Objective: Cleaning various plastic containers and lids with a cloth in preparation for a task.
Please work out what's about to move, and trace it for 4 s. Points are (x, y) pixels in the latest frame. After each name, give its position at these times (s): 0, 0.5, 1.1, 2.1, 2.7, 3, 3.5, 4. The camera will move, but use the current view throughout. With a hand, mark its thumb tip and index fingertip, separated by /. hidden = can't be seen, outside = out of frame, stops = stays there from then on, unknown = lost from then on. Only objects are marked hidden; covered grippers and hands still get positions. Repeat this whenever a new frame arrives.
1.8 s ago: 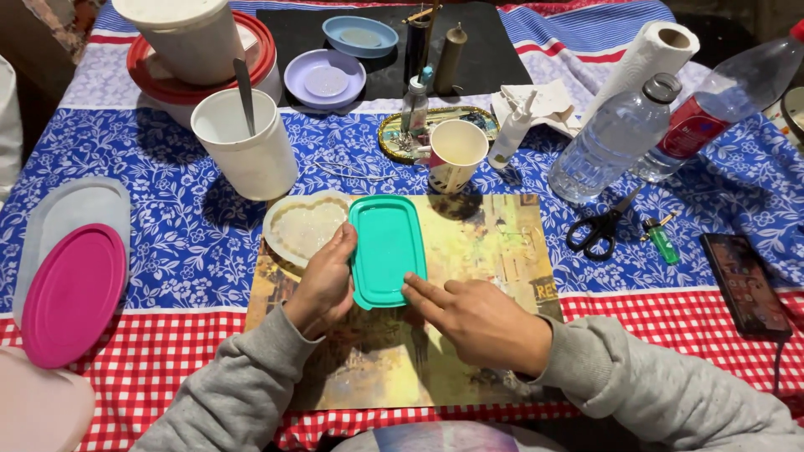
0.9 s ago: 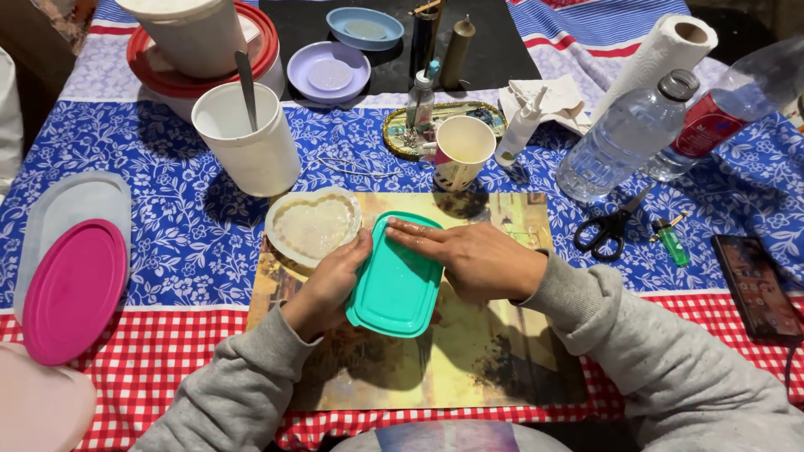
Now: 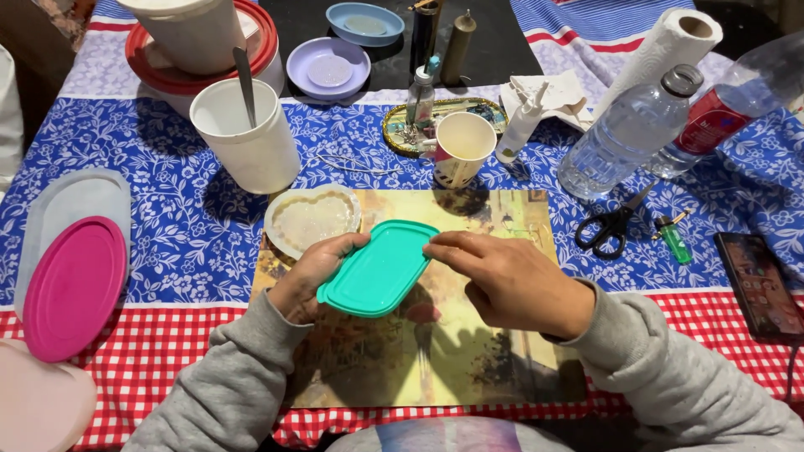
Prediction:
teal rectangular lid: (379, 267) (381, 255) (383, 252) (397, 235) (398, 252) (404, 262) stops
left hand: (363, 234)/(382, 241) (354, 227)/(376, 231) (353, 222)/(376, 223) (360, 226)/(381, 210) (364, 228)/(386, 220) (371, 235)/(393, 230) stops
right hand: (476, 283)/(425, 248) (450, 313)/(407, 296) (458, 323)/(410, 286) (429, 322)/(373, 277) (472, 255)/(432, 236) (462, 247)/(413, 225) (452, 284)/(386, 259) (453, 309)/(380, 290)

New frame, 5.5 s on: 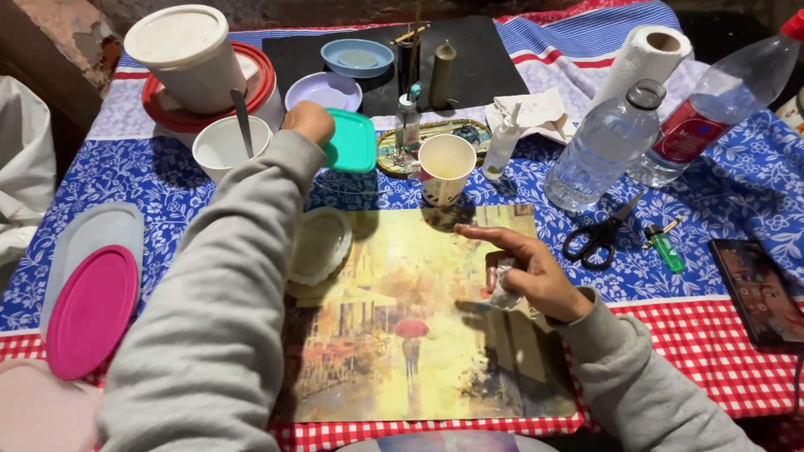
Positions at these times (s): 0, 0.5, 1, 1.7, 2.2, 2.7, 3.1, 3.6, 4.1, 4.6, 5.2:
teal rectangular lid: (348, 141) (343, 158) (334, 158) stops
magenta oval lid: (93, 311) (93, 311) (93, 311) (95, 301) (93, 310) (91, 322) (90, 334) (362, 313) (400, 252) (393, 260) (425, 301)
translucent white oblong lid: (95, 240) (95, 240) (95, 240) (95, 240) (121, 261) (148, 285) (172, 305) (429, 334) (445, 333) stops
crumpled white paper wipe: (505, 289) (504, 288) (499, 288) (492, 293) (491, 292) (491, 288) (495, 286) (528, 253) (478, 266) (474, 244) (410, 286)
left hand: (318, 122)/(317, 124) (327, 128)/(322, 128) (142, 289)/(116, 282) (69, 333)/(24, 359) unknown
right hand: (512, 285)/(463, 232) (513, 286)/(464, 238) (509, 288)/(460, 241) (498, 286)/(457, 246) (498, 285)/(457, 247) (499, 283)/(456, 245) (504, 282)/(461, 243) (534, 252)/(505, 208) (482, 263)/(467, 239) (482, 240)/(469, 229) (433, 310)/(412, 290)

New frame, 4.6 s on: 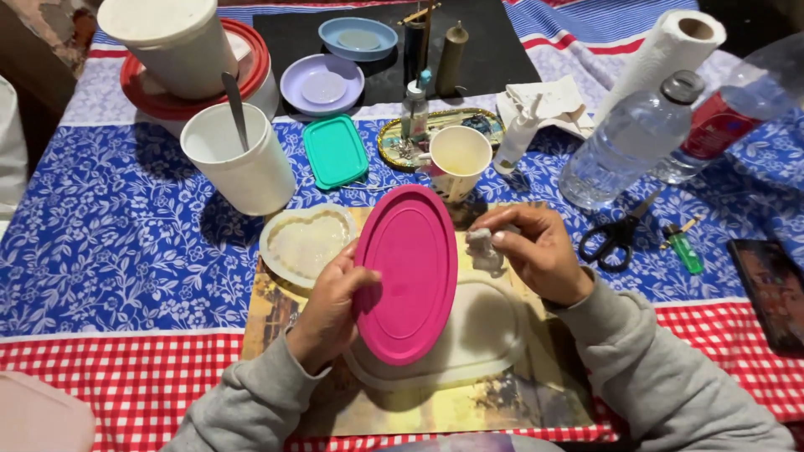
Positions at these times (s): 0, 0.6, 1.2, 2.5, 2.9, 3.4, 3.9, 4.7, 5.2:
magenta oval lid: (406, 275) (442, 310) (412, 314) (409, 300) (407, 299) (416, 313) (414, 311) (413, 304) (403, 292)
crumpled white paper wipe: (486, 249) (420, 296) (405, 256) (422, 245) (420, 262) (419, 250) (423, 245) (433, 241) (428, 260)
left hand: (380, 279)/(393, 240) (379, 280)/(449, 284) (361, 266)/(435, 266) (356, 255)/(425, 252) (352, 249)/(427, 254) (366, 255)/(435, 258) (374, 259)/(441, 267) (384, 272)/(432, 264) (372, 263)/(422, 257)
right hand: (495, 244)/(482, 232) (445, 322)/(424, 302) (418, 271)/(409, 252) (433, 273)/(419, 245) (427, 297)/(413, 269) (424, 276)/(415, 254) (439, 265)/(426, 234) (440, 257)/(439, 239) (433, 323)/(425, 304)

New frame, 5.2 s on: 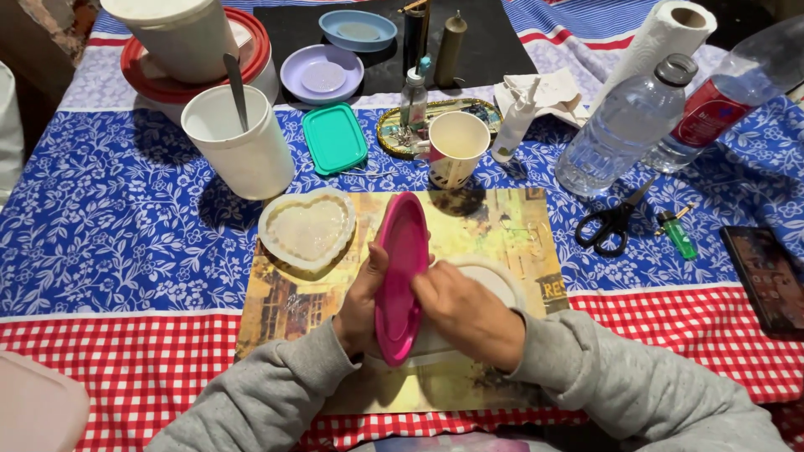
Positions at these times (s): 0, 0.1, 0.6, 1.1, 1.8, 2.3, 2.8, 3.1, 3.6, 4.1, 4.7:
magenta oval lid: (402, 277) (397, 272) (401, 273) (399, 275) (395, 276) (394, 274) (398, 272) (412, 292) (415, 294) (404, 282) (416, 297)
crumpled white paper wipe: (427, 244) (426, 248) (421, 267) (385, 316) (413, 252) (413, 266) (393, 304) (403, 252) (400, 264) (429, 261) (405, 257)
left hand: (371, 248)/(421, 244) (367, 249)/(415, 241) (351, 243)/(420, 238) (337, 228)/(423, 230) (328, 220)/(412, 219) (333, 221)/(408, 222) (337, 222)/(421, 222) (363, 238)/(429, 245) (370, 241)/(440, 250) (360, 238)/(425, 239) (366, 254)/(437, 262)
right hand: (432, 308)/(424, 289) (419, 335)/(413, 320) (423, 262)/(420, 252) (412, 324)/(381, 312) (437, 262)/(417, 244) (419, 286)/(404, 253) (418, 322)/(397, 310) (418, 267)/(405, 253) (421, 282)/(405, 260) (435, 287)/(426, 258) (423, 282)/(406, 259)

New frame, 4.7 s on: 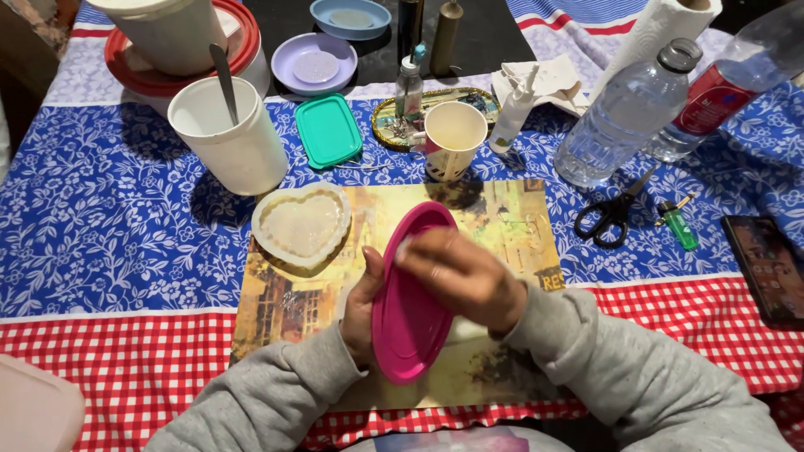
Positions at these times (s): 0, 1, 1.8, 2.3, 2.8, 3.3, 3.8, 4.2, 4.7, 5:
magenta oval lid: (415, 293) (417, 293) (400, 281) (392, 271) (407, 277) (391, 267) (394, 271) (388, 265) (406, 274) (412, 283)
crumpled white paper wipe: (402, 252) (436, 247) (420, 239) (406, 331) (430, 240) (393, 340) (411, 216) (401, 329) (422, 289) (437, 259)
left hand: (362, 249)/(435, 256) (377, 263)/(438, 269) (358, 243)/(422, 248) (327, 229)/(410, 224) (347, 232)/(424, 227) (329, 224)/(417, 222) (328, 213)/(416, 212) (328, 213)/(410, 216) (376, 295)/(408, 222) (395, 321)/(407, 224)
right hand: (420, 278)/(403, 254) (430, 228)/(436, 220) (424, 264)/(418, 245) (401, 333)/(382, 319) (421, 234)/(423, 220) (418, 353)/(399, 342) (432, 231)/(421, 212) (427, 326)/(410, 320) (419, 276)/(404, 265) (446, 239)/(427, 226)

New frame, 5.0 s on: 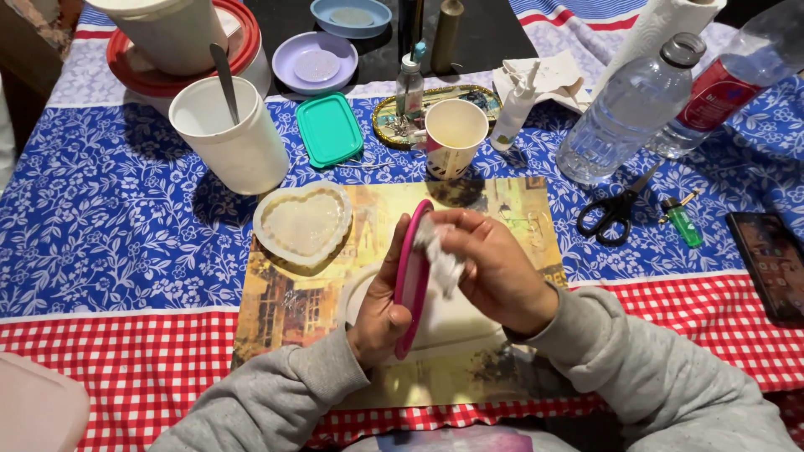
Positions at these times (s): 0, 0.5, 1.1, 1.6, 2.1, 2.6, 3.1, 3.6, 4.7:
magenta oval lid: (413, 279) (406, 271) (396, 269) (400, 277) (408, 292) (404, 284) (400, 269) (400, 269) (361, 230)
crumpled white paper wipe: (438, 255) (413, 296) (401, 329) (391, 300) (381, 272) (431, 223) (421, 209) (406, 219) (495, 250)
left hand: (396, 316)/(409, 220) (361, 284)/(408, 216) (343, 258)/(418, 240) (349, 220)/(426, 231) (366, 215)/(432, 231) (361, 210)/(436, 231) (345, 202)/(430, 210) (349, 204)/(425, 211) (283, 189)/(379, 171)
right hand: (447, 235)/(429, 223) (408, 294)/(397, 281) (400, 324)/(383, 308) (440, 320)/(422, 322) (408, 274)/(387, 263) (443, 246)/(429, 228) (442, 252)/(415, 225) (421, 272)/(398, 259) (491, 265)/(480, 249)

